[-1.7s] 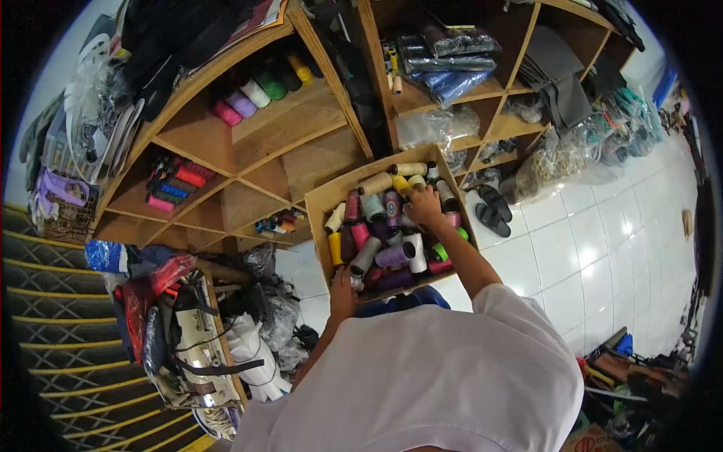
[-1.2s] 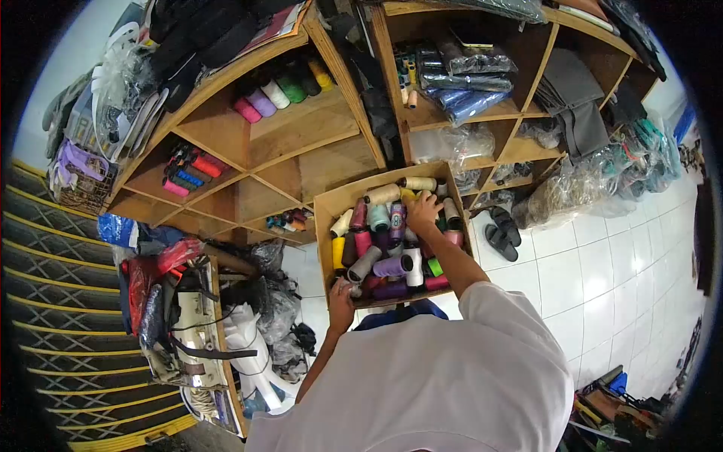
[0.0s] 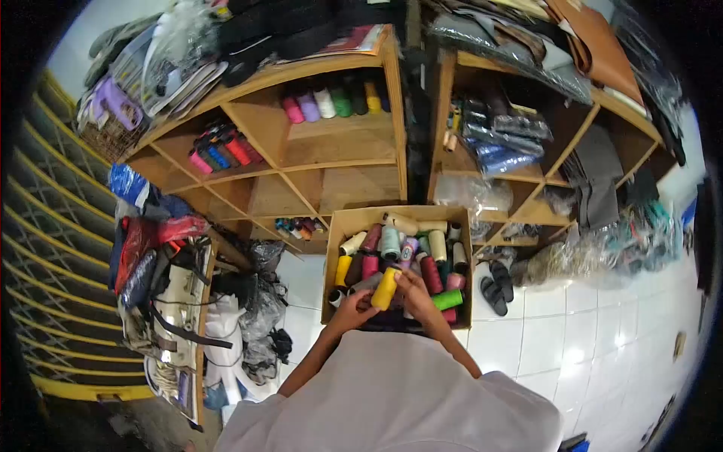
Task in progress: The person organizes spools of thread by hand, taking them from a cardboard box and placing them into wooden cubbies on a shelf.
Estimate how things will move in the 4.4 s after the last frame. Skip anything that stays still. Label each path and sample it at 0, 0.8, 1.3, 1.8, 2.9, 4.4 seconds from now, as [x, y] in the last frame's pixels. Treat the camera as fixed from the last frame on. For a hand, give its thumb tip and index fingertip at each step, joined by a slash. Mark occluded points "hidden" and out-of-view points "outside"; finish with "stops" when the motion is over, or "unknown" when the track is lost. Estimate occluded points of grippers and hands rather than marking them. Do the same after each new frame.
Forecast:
yellow thread spool: [385, 288] [315, 172] [293, 121] stops
left hand: [378, 310]/[374, 292] [271, 295]/[286, 288] [293, 340]/[299, 342] [284, 326]/[287, 327] [299, 305]/[302, 302] [331, 271]/[324, 261]
right hand: [397, 275]/[393, 268] [310, 188]/[319, 166] [291, 132]/[296, 117] [291, 130]/[299, 117] [322, 275]/[323, 247] [425, 259]/[431, 253]

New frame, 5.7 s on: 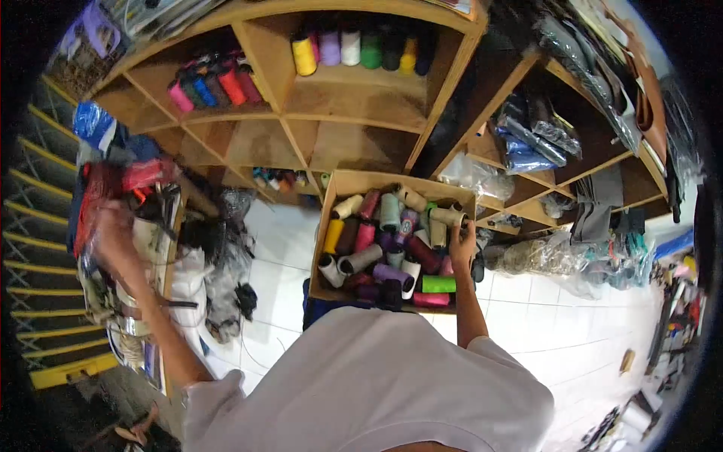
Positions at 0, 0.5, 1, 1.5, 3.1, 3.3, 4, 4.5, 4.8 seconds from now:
cream thread spool: [447, 216] [445, 195] [356, 78] [337, 61] [324, 58] stops
left hand: [138, 230]/[143, 224] [96, 276]/[101, 267] [111, 220]/[118, 215] [137, 163]/[146, 161] [252, 278]/[261, 269] [259, 263]/[260, 264] [267, 245]/[269, 242] [352, 250]/[355, 230] [369, 270]/[379, 255]
right hand: [457, 222]/[460, 223] [465, 204]/[466, 199] [367, 96]/[358, 93] [324, 78]/[339, 65] [358, 320]/[363, 316] [340, 321]/[341, 317] [366, 334]/[369, 332] [390, 344]/[391, 333] [396, 331]/[400, 334]

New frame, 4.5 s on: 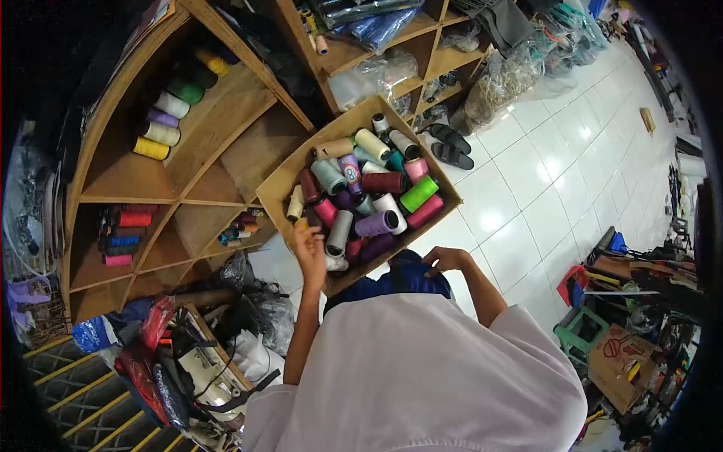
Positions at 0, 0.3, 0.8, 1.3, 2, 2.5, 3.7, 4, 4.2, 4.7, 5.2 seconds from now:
white thread spool: [374, 171] [374, 171] [368, 167] [357, 156] [338, 136] [231, 147] [173, 119] stops
left hand: [317, 237]/[304, 221] [346, 238]/[342, 220] [343, 246]/[337, 227] [334, 248]/[317, 229] [303, 244]/[286, 226] [303, 246]/[290, 231] [303, 245]/[294, 233] stops
right hand: [426, 277]/[420, 266] [421, 263]/[428, 260] [374, 165]/[367, 160] [364, 174]/[363, 160] [348, 122]/[352, 107] [249, 133]/[243, 140] [181, 135]/[177, 113] [179, 135]/[181, 113] [178, 136]/[183, 111] [177, 136]/[185, 110] [185, 141]/[184, 108]

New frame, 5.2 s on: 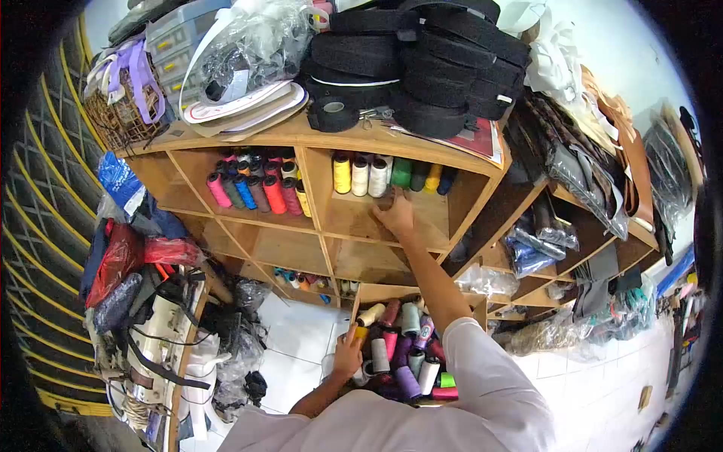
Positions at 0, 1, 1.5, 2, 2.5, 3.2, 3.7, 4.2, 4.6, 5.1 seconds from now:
grey thread spool: [380, 355] [380, 355] [380, 355] [380, 355] [380, 355] [382, 357] [393, 324] [408, 194] [400, 186] [399, 183]
left hand: [359, 351]/[360, 338] [362, 352]/[364, 338] [374, 348]/[380, 334] [284, 268]/[284, 242] [236, 311]/[237, 289] [261, 251]/[280, 240] [322, 277]/[328, 266] [336, 257]/[335, 221] [332, 258]/[332, 221] [330, 259]/[334, 223]
right hand: [372, 207]/[393, 186] [426, 385]/[433, 366] [432, 387]/[445, 379] [433, 388]/[444, 381] [432, 365]/[437, 360] [374, 365]/[392, 354] [388, 330]/[387, 327] [390, 204]/[406, 195] [387, 195]/[408, 185] [384, 194]/[404, 187]

